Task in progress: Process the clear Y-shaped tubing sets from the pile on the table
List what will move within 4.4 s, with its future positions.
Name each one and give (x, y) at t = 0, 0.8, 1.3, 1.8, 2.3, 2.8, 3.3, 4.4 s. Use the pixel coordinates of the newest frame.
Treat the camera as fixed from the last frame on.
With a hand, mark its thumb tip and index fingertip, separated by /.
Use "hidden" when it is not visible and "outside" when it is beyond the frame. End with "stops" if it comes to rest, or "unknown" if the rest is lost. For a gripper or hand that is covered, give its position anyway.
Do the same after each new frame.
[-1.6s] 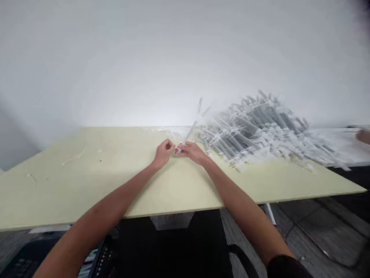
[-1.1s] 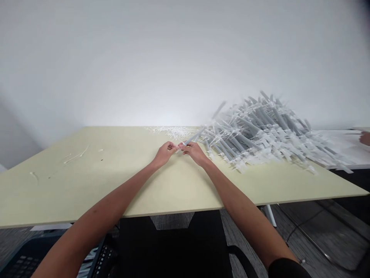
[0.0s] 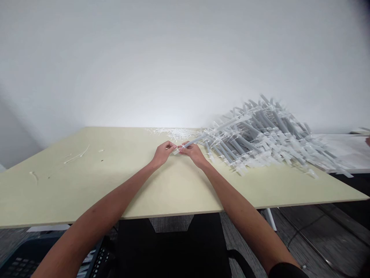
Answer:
clear Y-shaped tubing set: (196, 139) (195, 140) (195, 141) (196, 140) (196, 141) (192, 139) (190, 141) (189, 146)
white zip tie: (177, 148) (178, 149) (177, 149) (177, 148) (178, 148) (182, 145) (188, 146) (195, 148)
left hand: (176, 146)/(175, 148) (178, 149)/(177, 150) (179, 150)/(178, 150) (178, 149)/(177, 150) (178, 149)/(177, 151) (182, 149)/(183, 144) (186, 154)/(190, 149) (196, 166)/(202, 160)
right hand: (181, 149)/(182, 146) (182, 149)/(182, 147) (181, 150)/(180, 147) (181, 150)/(181, 147) (181, 150)/(181, 147) (188, 142)/(188, 144) (189, 144)/(185, 139) (188, 139)/(187, 141)

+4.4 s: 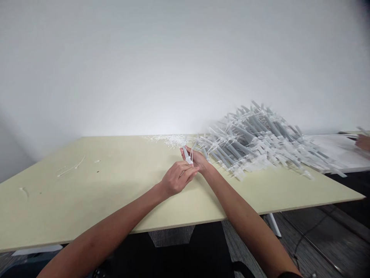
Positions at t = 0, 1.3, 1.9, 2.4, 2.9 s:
clear Y-shaped tubing set: (186, 154) (187, 155) (187, 155) (183, 152) (179, 143)
white zip tie: (191, 156) (193, 160) (196, 163) (203, 170) (195, 162)
left hand: (194, 174)/(199, 168) (196, 179)/(203, 176) (198, 181)/(203, 179) (201, 185)/(207, 185) (194, 174)/(201, 173)
right hand: (185, 146)/(184, 148) (186, 152)/(186, 154) (184, 149)/(185, 153) (183, 145)/(179, 145) (183, 146)/(177, 145)

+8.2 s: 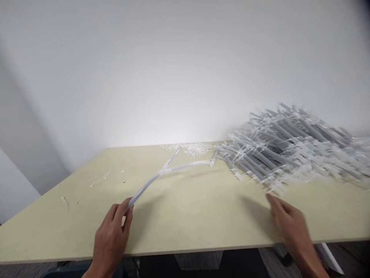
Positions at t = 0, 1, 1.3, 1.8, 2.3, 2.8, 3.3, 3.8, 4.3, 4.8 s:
clear Y-shaped tubing set: (157, 175) (218, 163) (219, 165) (212, 177) (210, 179) (214, 176) (213, 176) (215, 179) stops
white zip tie: hidden hidden (191, 159) (201, 169) (198, 166) (195, 164) (195, 168) (200, 169) (204, 169) (205, 169)
left hand: (131, 210)/(132, 200) (193, 158)/(192, 157) (190, 164)/(189, 165) (204, 168)/(200, 162) (199, 165)/(193, 165) (190, 160)/(188, 158) (192, 164)/(192, 167) (199, 167)/(198, 169) (204, 169)/(203, 170) (205, 169)/(204, 171)
right hand: (264, 197)/(264, 206) (217, 156)/(213, 151) (219, 159)/(214, 154) (207, 161)/(204, 161) (201, 170)/(200, 163) (205, 170)/(203, 162) (209, 160)/(206, 160) (210, 156)/(203, 163) (206, 161)/(208, 166) (205, 162)/(208, 167)

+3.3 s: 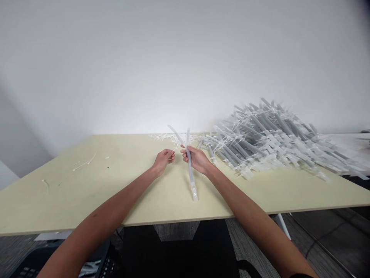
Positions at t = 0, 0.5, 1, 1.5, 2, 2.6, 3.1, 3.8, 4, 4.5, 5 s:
left hand: (173, 151)/(174, 154) (178, 153)/(178, 156) (182, 154)/(182, 156) (183, 155)/(182, 157) (182, 155)/(180, 160) (181, 154)/(180, 157) (180, 154)/(178, 157) (180, 154)/(179, 159) (179, 150)/(180, 154) (181, 151)/(182, 157) (182, 154)/(182, 164)

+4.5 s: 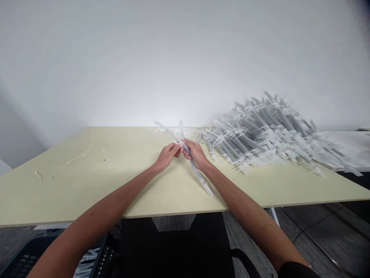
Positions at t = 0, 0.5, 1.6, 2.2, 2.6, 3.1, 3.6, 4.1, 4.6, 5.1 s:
clear Y-shaped tubing set: (190, 156) (190, 155) (189, 155) (191, 155) (192, 154) (193, 153) (194, 155) (191, 154) (192, 154) (196, 149)
left hand: (180, 145)/(181, 151) (181, 147)/(181, 158) (180, 145)/(180, 148) (180, 146)/(181, 155) (177, 145)/(179, 152) (176, 143)/(176, 143) unknown
right hand: (185, 139)/(181, 145) (184, 140)/(182, 147) (186, 139)/(181, 147) (186, 140)/(184, 144) (186, 140)/(182, 143) (190, 138)/(188, 142) (189, 139)/(186, 142) (184, 141)/(183, 148) (185, 142)/(182, 148) (193, 136)/(190, 136)

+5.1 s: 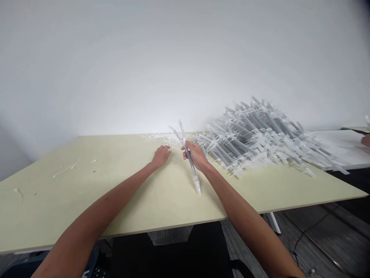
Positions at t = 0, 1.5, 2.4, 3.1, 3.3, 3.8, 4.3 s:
clear Y-shaped tubing set: (189, 156) (180, 161) (185, 162) stops
white zip tie: hidden (167, 146) (174, 151) stops
left hand: (171, 151)/(171, 148) (163, 146)/(165, 148) (170, 151)/(172, 153) (173, 152)/(173, 155) stops
right hand: (185, 143)/(182, 142) (176, 148)/(174, 146) (178, 145)/(178, 148) (177, 147)/(180, 147) (176, 147)/(180, 147) (176, 149)/(180, 148) (174, 152)/(177, 146)

